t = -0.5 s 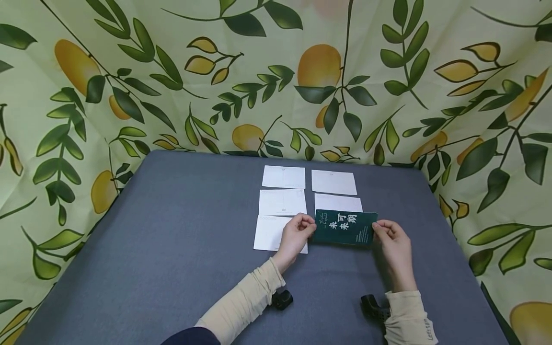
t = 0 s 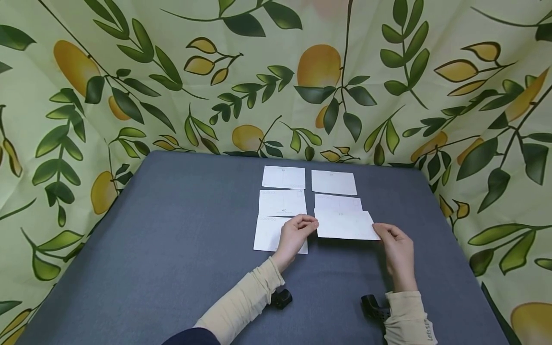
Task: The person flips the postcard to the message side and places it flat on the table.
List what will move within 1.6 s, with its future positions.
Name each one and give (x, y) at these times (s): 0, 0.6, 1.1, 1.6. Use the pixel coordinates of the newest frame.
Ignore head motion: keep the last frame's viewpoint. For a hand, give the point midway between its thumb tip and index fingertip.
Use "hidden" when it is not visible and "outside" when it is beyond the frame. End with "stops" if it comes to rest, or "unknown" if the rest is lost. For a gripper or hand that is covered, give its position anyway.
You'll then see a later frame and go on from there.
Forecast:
green postcard with white back: (347, 225) (344, 239) stops
left hand: (322, 224) (326, 238) (326, 241) (326, 243)
right hand: (378, 226) (372, 241) (371, 245) (370, 246)

